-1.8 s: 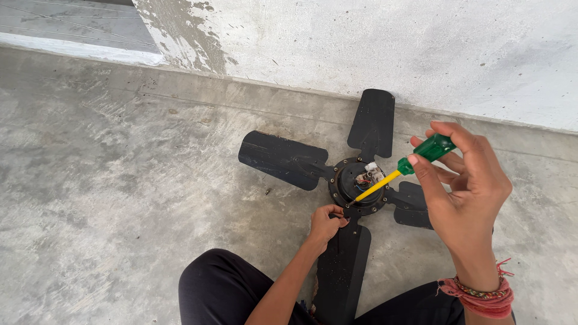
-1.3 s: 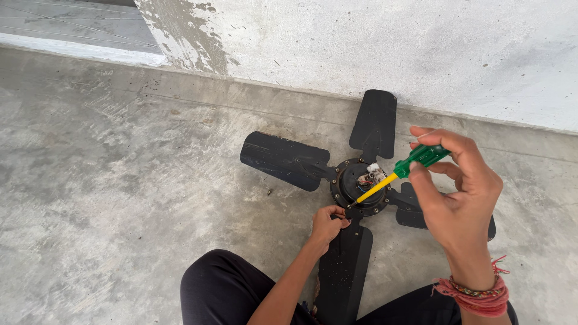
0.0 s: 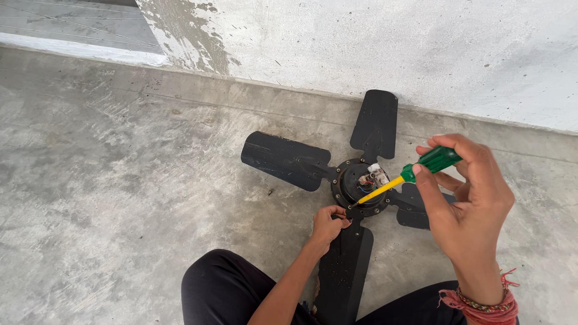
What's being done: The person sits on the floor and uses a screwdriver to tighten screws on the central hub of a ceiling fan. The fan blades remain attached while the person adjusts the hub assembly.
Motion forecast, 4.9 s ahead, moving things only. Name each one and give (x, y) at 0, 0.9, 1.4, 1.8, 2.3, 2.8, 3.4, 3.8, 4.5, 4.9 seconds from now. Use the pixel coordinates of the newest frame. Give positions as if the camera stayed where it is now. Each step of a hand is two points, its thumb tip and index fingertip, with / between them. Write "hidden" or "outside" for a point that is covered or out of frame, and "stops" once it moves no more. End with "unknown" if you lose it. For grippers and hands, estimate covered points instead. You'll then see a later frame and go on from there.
right hand: (421, 166)/(438, 138) (422, 170)/(440, 143) (423, 164)/(437, 141) (422, 169)/(444, 134) (417, 164)/(426, 139) (409, 163)/(437, 132) (431, 165)/(468, 136) (426, 162)/(459, 139) (422, 165)/(452, 137) (420, 165)/(447, 136)

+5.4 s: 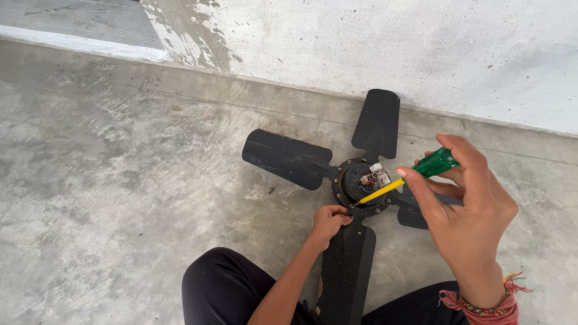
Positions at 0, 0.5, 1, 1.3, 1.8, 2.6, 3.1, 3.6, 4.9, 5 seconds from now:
screwdriver with green handle and yellow shaft: (404, 181) (403, 177) (405, 176) (404, 175) (400, 174) (404, 169) (409, 173) (412, 176) stops
right hand: (407, 167)/(440, 135) (411, 165)/(433, 137) (415, 159)/(431, 132) (415, 157)/(430, 134) (406, 163)/(426, 139) (418, 153)/(442, 112) (427, 156)/(451, 124) (430, 161)/(458, 126) stops

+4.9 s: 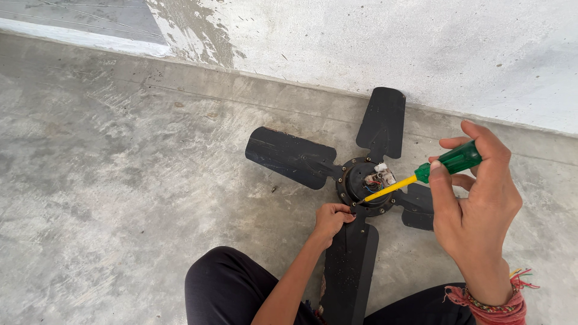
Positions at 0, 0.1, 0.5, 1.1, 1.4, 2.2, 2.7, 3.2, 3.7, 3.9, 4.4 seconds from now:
right hand: (439, 161)/(465, 127) (438, 159)/(465, 127) (429, 161)/(453, 126) (420, 163)/(448, 127) (426, 162)/(450, 124) (428, 159)/(458, 121) (428, 159)/(457, 120) (427, 158)/(456, 121) (426, 159)/(456, 123) (432, 164)/(461, 131) (431, 163)/(462, 129)

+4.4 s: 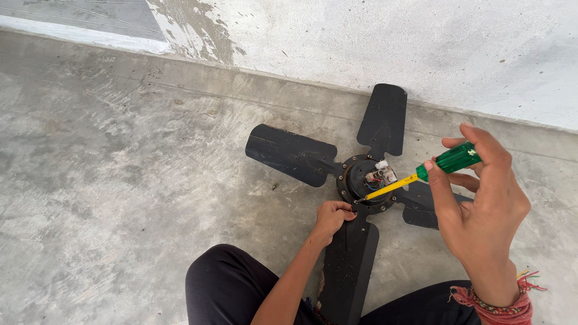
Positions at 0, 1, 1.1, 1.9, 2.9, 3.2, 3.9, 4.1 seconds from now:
screwdriver with green handle and yellow shaft: (420, 175) (419, 175) (418, 175) (410, 171) (413, 167) (407, 172) stops
right hand: (433, 161)/(465, 126) (431, 161)/(462, 126) (429, 159)/(460, 122) (417, 155)/(442, 125) (427, 152)/(448, 120) (413, 155)/(434, 128) (417, 169)/(446, 140) (419, 174)/(445, 146)

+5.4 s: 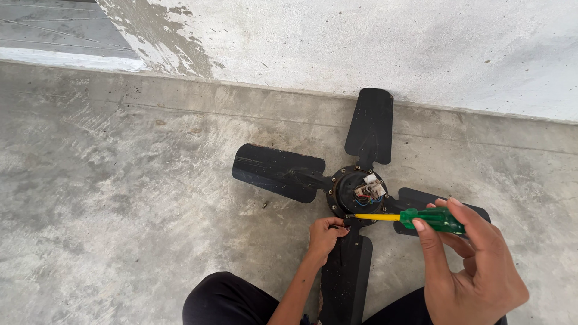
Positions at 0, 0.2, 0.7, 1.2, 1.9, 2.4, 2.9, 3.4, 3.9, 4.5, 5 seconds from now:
right hand: (426, 224)/(451, 202) (434, 223)/(459, 203) (433, 223)/(456, 201) (435, 224)/(460, 207) (436, 228)/(461, 209) (436, 227)/(459, 209) (425, 227)/(451, 209) (420, 227)/(445, 208) (422, 224)/(442, 205) (426, 220)/(446, 194) (425, 221)/(447, 201)

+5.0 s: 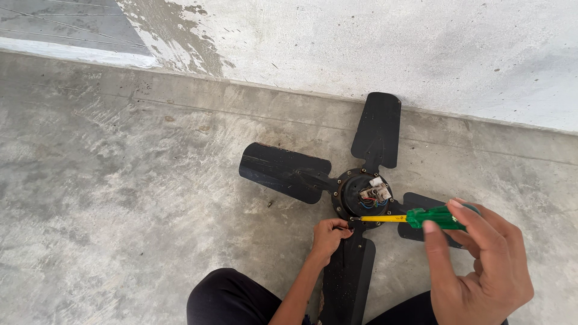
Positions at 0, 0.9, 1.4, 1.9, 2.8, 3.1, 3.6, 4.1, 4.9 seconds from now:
right hand: (433, 224)/(457, 205) (426, 225)/(449, 200) (427, 224)/(455, 198) (423, 215)/(454, 191) (431, 220)/(454, 194) (436, 216)/(460, 194) (431, 218)/(454, 191) (430, 219)/(461, 197) (419, 223)/(450, 197)

